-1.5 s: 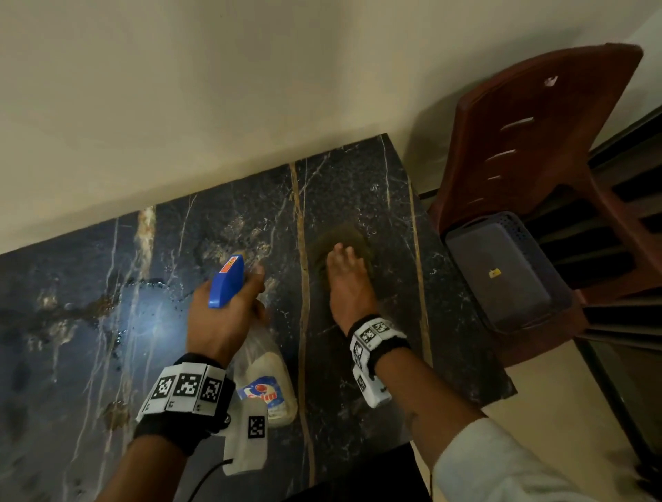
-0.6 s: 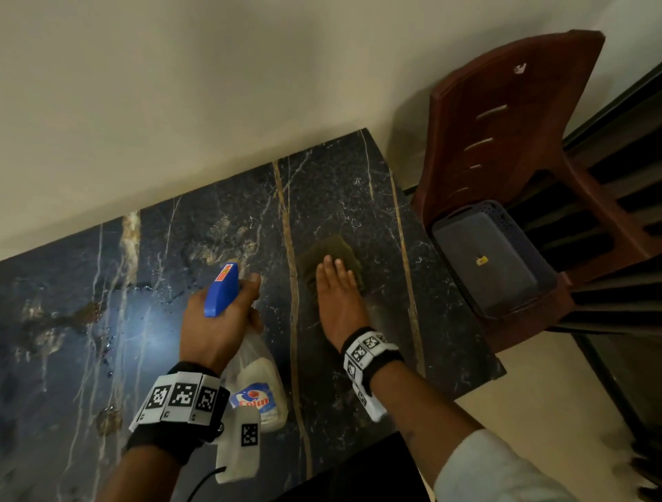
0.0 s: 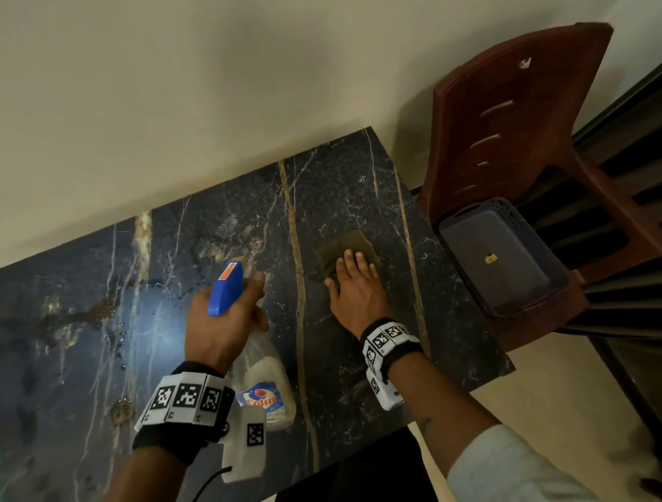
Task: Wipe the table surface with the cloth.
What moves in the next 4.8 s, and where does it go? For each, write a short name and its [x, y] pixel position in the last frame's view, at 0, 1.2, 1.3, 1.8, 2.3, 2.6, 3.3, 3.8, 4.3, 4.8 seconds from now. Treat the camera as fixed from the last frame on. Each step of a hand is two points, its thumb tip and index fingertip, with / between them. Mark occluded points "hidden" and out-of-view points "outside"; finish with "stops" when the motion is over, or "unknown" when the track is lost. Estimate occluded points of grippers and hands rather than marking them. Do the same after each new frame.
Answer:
clear spray bottle with blue trigger head: [254, 357] [256, 374] [253, 382] [255, 418] [286, 437] [295, 467] outside outside outside outside
olive green cloth: [348, 255] [359, 273] [364, 273] [367, 299] [362, 323] [389, 329] [390, 358] [401, 372] [412, 379] [410, 386]
left hand: [257, 269]/[260, 302] [261, 283]/[266, 310] [257, 288]/[262, 316] [267, 324]/[268, 352] [296, 340]/[296, 369] [297, 363]/[299, 395] [280, 425]/[288, 461] [312, 435]/[316, 467] [322, 443]/[323, 472] [319, 446]/[322, 478]
right hand: [329, 278]/[341, 257] [348, 300]/[350, 274] [352, 296]/[358, 273] [352, 323]/[360, 299] [355, 354]/[355, 324] [370, 356]/[379, 327] [383, 391]/[381, 359] [387, 421]/[394, 394] [395, 437]/[402, 405] [396, 422]/[400, 387]

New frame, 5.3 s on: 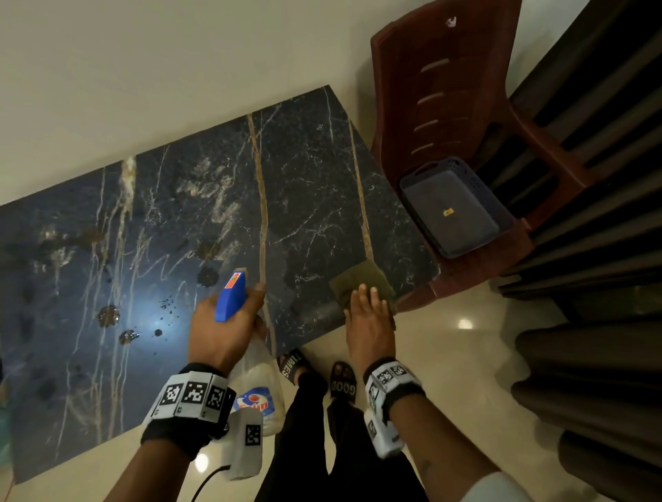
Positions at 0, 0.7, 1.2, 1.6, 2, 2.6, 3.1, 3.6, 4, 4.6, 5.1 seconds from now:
clear spray bottle with blue trigger head: [251, 361] [222, 375] [184, 362] [168, 357] [153, 360] [138, 358] [124, 346] [132, 326] [125, 288] [139, 269] [137, 256]
olive green cloth: [362, 287] [320, 307] [299, 315] [273, 325] [269, 315] [262, 309] [259, 294] [251, 285] [241, 273] [243, 255] [244, 245]
left hand: [256, 282]/[260, 313] [225, 294]/[230, 326] [194, 285]/[197, 312] [183, 283]/[185, 310] [170, 285]/[170, 312] [151, 283]/[154, 312] [136, 271]/[138, 305] [144, 256]/[145, 284] [137, 220]/[140, 254] [151, 207]/[153, 234] [146, 195]/[149, 222]
right hand: [348, 322]/[353, 299] [306, 330]/[313, 303] [292, 335]/[298, 314] [259, 346]/[267, 326] [257, 333]/[264, 314] [250, 324]/[254, 306] [250, 306]/[256, 289] [238, 296]/[246, 281] [229, 289]/[238, 275] [230, 269]/[237, 259] [229, 255]/[236, 245]

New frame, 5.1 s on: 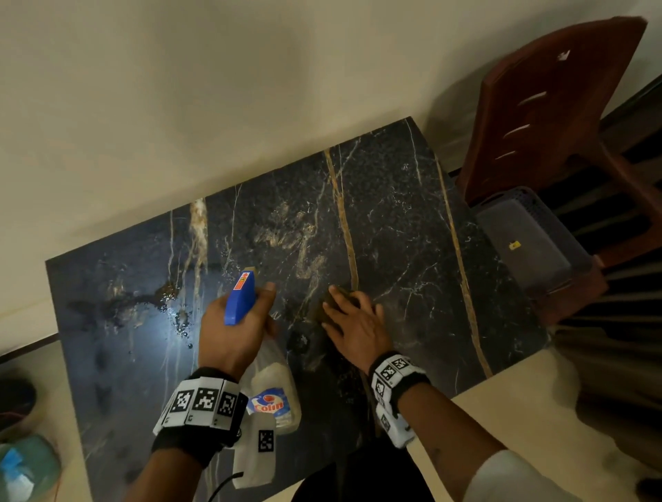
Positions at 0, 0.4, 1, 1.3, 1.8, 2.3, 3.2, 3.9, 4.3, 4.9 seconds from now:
clear spray bottle with blue trigger head: [265, 360] [256, 339] [249, 319] [238, 316] [247, 311] [248, 299] [244, 292] [255, 269] [242, 281] [230, 278]
olive green cloth: [338, 308] [333, 291] [323, 279] [346, 256] [340, 245] [324, 237] [333, 203] [303, 202] [296, 200] [296, 176]
left hand: [267, 283]/[269, 314] [257, 265]/[260, 300] [244, 246]/[250, 275] [233, 246]/[238, 274] [244, 242]/[249, 270] [246, 231]/[251, 261] [250, 223]/[252, 252] [260, 203]/[261, 235] [244, 218]/[247, 250] [227, 219]/[232, 245]
right hand: [326, 323]/[326, 307] [324, 308]/[326, 294] [312, 296]/[313, 284] [331, 265]/[338, 252] [324, 255]/[332, 244] [312, 248]/[319, 236] [320, 213]/[327, 203] [298, 211]/[297, 201] [289, 210]/[292, 198] [287, 188]/[287, 179]

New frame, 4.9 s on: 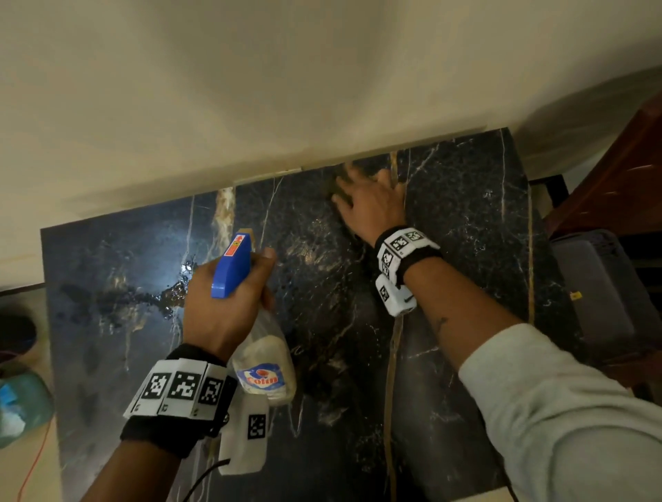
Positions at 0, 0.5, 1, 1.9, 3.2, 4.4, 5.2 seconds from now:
clear spray bottle with blue trigger head: [259, 331] [237, 325] [221, 347] [212, 367] [208, 411] [213, 440] [213, 416]
olive green cloth: [352, 181] [350, 164] [340, 207] [322, 181] [311, 267] [314, 233] [297, 277]
left hand: [266, 248]/[266, 283] [242, 241]/[246, 263] [228, 258]/[236, 277] [222, 275]/[229, 294] [216, 310]/[220, 336] [224, 333]/[234, 363] [218, 316]/[225, 342]
right hand: [338, 196]/[340, 181] [339, 178]/[346, 164] [328, 218]/[334, 200] [309, 192]/[321, 187] [302, 282]/[307, 261] [304, 247]/[314, 228] [288, 293]/[289, 268]

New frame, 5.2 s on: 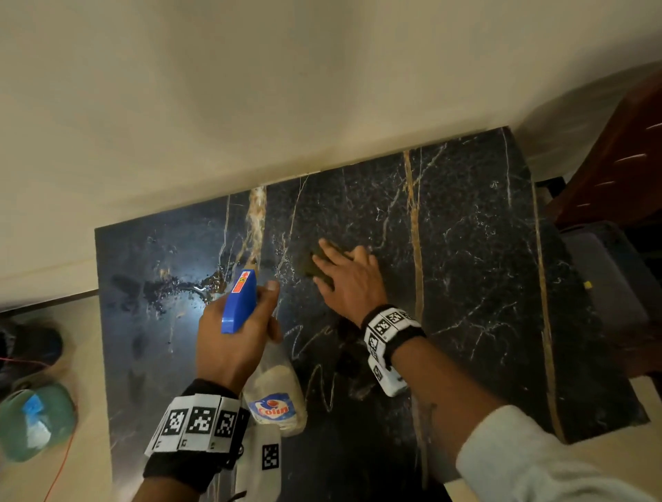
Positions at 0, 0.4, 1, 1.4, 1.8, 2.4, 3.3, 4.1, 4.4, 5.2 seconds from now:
clear spray bottle with blue trigger head: [269, 362] [269, 407] [262, 474] [268, 498] outside outside outside outside outside outside
olive green cloth: [325, 262] [350, 293] [348, 329] [350, 349] [360, 359] [367, 396] [377, 448] [389, 467] [375, 480] [319, 494]
left hand: [270, 278]/[275, 301] [270, 314]/[276, 339] [266, 375]/[268, 410] [272, 394]/[274, 428] [272, 407]/[274, 454] [269, 452]/[272, 492] outside outside outside outside
right hand: [317, 275]/[316, 255] [335, 308]/[339, 284] [340, 346]/[342, 320] [343, 371]/[343, 343] [357, 382]/[358, 354] [362, 415]/[363, 383] [369, 470]/[369, 433] [387, 492]/[383, 454] outside/[371, 464] outside/[313, 480]

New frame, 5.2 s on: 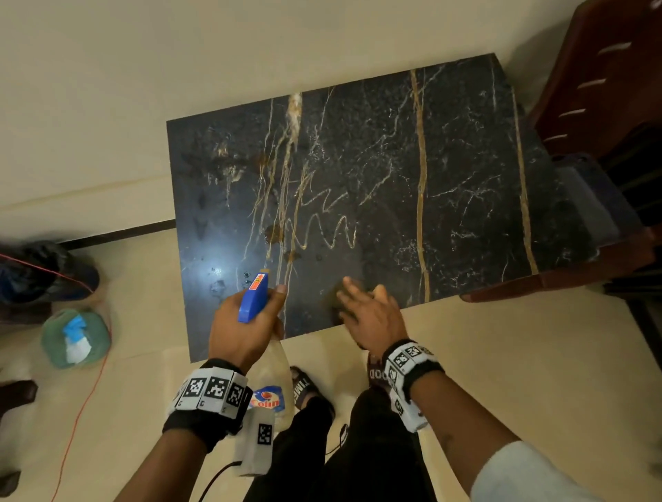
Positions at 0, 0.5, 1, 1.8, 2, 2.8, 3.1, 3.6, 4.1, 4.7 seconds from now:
clear spray bottle with blue trigger head: [267, 359] [256, 349] [215, 351] [218, 299] [221, 272] [234, 245] [232, 248] [229, 229] [225, 206] [223, 198]
olive green cloth: [345, 297] [370, 274] [344, 276] [325, 270] [356, 251] [328, 235] [320, 232] [319, 222] [317, 206] [339, 187]
left hand: [279, 285]/[278, 316] [270, 275]/[270, 303] [232, 274]/[233, 299] [236, 231]/[235, 257] [241, 207]/[240, 230] [253, 184]/[251, 205] [251, 187]/[249, 212] [250, 174]/[252, 181] [240, 147]/[244, 161] [235, 142]/[238, 156]
right hand: [343, 310]/[340, 291] [362, 288]/[369, 269] [333, 288]/[337, 269] [318, 281]/[322, 263] [341, 262]/[348, 246] [323, 243]/[327, 230] [312, 244]/[316, 231] [308, 231]/[315, 218] [311, 216]/[316, 205] [328, 194]/[336, 184]

